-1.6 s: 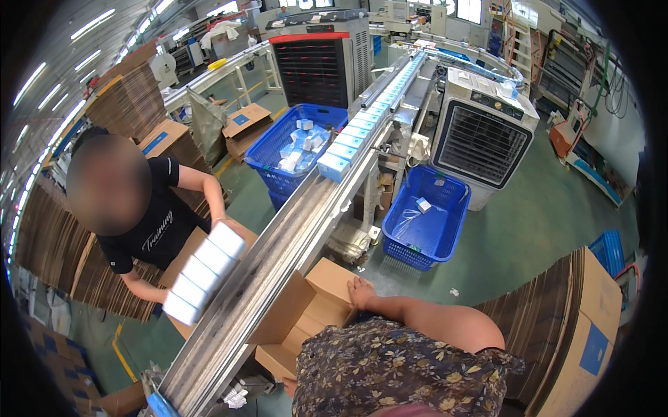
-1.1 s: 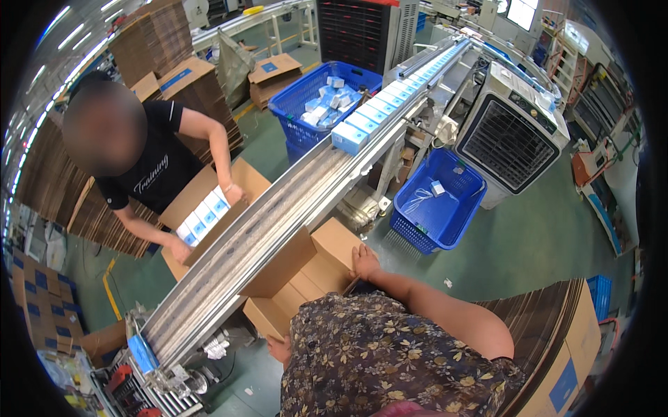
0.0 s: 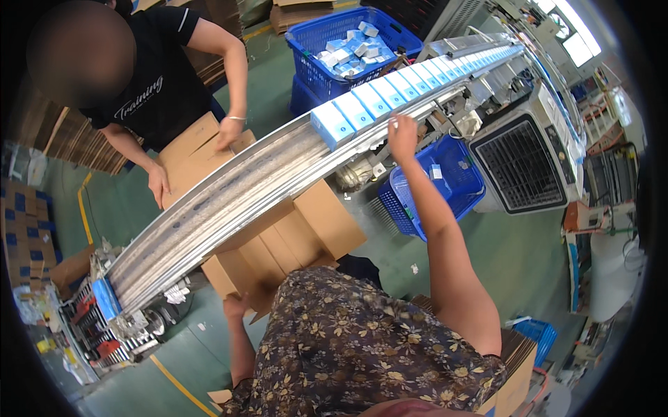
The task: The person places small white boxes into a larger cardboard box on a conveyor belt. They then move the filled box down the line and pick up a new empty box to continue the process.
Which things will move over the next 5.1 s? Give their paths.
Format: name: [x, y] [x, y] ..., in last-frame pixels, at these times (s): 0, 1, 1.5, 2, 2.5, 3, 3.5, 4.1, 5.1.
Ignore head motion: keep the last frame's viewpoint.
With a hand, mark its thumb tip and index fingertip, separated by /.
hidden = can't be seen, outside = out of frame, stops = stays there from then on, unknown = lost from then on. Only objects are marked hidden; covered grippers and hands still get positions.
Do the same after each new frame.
brown cardboard box: [280, 250] [259, 268] [275, 267] [280, 255] stops
row of white-and-blue boxes: [360, 107] [203, 200] [280, 270] [293, 260] stops
row of white-and-blue boxes: [423, 77] [423, 77] [423, 77] [423, 77] [423, 77] [423, 77] [307, 138] [296, 252] [288, 248]
left hand: [247, 296]/[235, 296] [183, 223]/[162, 223] [263, 299]/[258, 296] [274, 274]/[266, 263] [274, 271]/[270, 259] [278, 292]/[279, 298] [239, 183]/[229, 183] [225, 301]/[181, 304] [281, 263]/[272, 242]
right hand: [390, 123]/[392, 117] [252, 174]/[268, 148] [332, 238]/[342, 227] [361, 202]/[363, 194] [388, 232]/[389, 226] [380, 129]/[380, 122] [321, 119]/[339, 110] [306, 246]/[335, 202] [292, 242]/[302, 224]

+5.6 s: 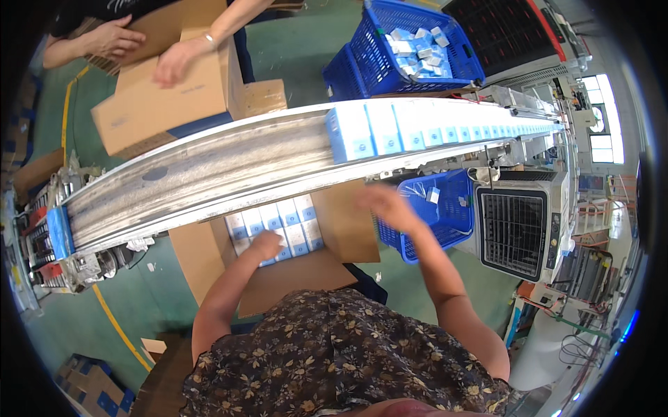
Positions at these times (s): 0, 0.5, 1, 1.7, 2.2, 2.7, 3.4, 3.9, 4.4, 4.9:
row of white-and-blue boxes: [395, 127] [363, 130] [226, 210] [277, 247] stops
row of white-and-blue boxes: [475, 121] [475, 121] [475, 121] [475, 121] [400, 130] [257, 172] [258, 227] [262, 218] stops
row of white-and-blue boxes: hidden hidden hidden [442, 155] [442, 155] [442, 155] [442, 155] [442, 155] [393, 132] [207, 270]
left hand: [280, 246]/[283, 239] [281, 149]/[266, 136] [165, 240]/[94, 209] [243, 271]/[239, 260] [277, 226]/[275, 224] [209, 178]/[165, 166] [254, 270]/[245, 240] [254, 241]/[250, 234] [309, 161]/[306, 154] [180, 232]/[132, 213]
right hand: [367, 196]/[363, 185] [398, 119]/[418, 109] [332, 186]/[374, 142] [393, 210]/[395, 200] [427, 120]/[447, 116] [332, 153]/[379, 112] [285, 246]/[282, 219] [332, 213]/[325, 203] [425, 117]/[437, 115] [324, 181]/[362, 140]

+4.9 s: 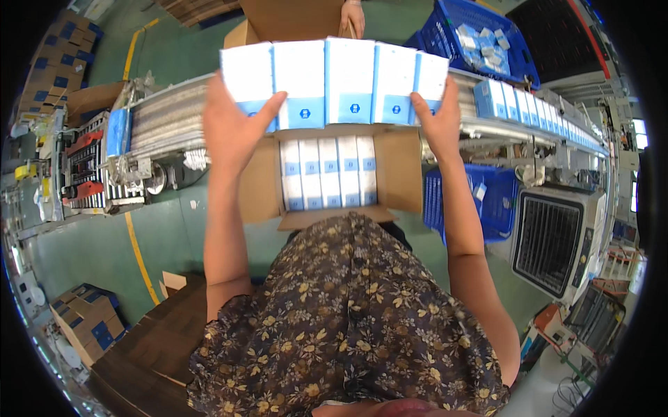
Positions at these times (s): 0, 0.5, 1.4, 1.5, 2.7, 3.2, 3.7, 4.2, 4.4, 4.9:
brown cardboard box: [329, 177] [329, 177] [329, 177] [329, 177] [331, 179] [332, 173] [305, 176] [266, 186] [222, 215] [120, 229]
row of white-and-blue boxes: [339, 83] [332, 193] [336, 194] [336, 194] [336, 194] [336, 194] hidden hidden hidden hidden
row of white-and-blue boxes: [508, 102] [508, 102] [438, 88] [432, 84] [339, 155] [339, 155] hidden hidden hidden hidden
left hand: [285, 100]/[240, 82] [291, 212]/[282, 208] [370, 84]/[357, 81] [369, 85]/[349, 80] [265, 163]/[264, 157] [303, 186]/[317, 170] [279, 185]/[257, 174] [210, 202]/[221, 205] [175, 239]/[188, 246] [86, 251]/[92, 260]
right hand: [409, 96]/[438, 76] [405, 192]/[408, 188] [469, 86]/[480, 87] [459, 85]/[471, 85] [382, 159]/[389, 154] [365, 220]/[371, 179] [346, 191]/[360, 165] [318, 152]/[314, 157] [251, 173]/[256, 181] [124, 185]/[132, 194]

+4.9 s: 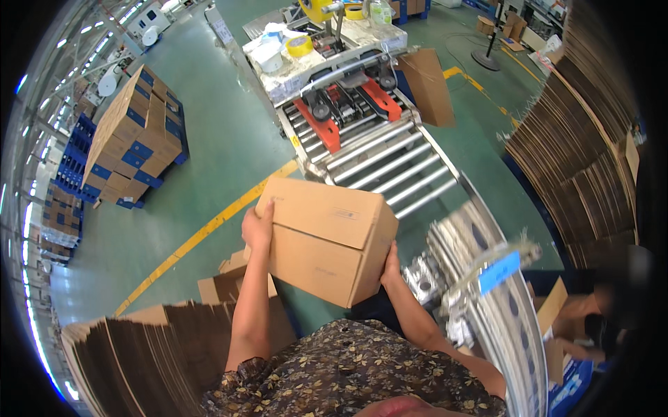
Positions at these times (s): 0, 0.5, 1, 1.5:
brown cardboard box: [324, 238] [395, 168] [374, 131] [366, 115]
left hand: [273, 203]/[258, 209] [411, 178]/[411, 155] [358, 173]/[368, 156] [254, 251]/[253, 253]
right hand: [395, 240]/[379, 243] [428, 194]/[433, 200] [402, 143]/[412, 152] [392, 170]/[392, 172]

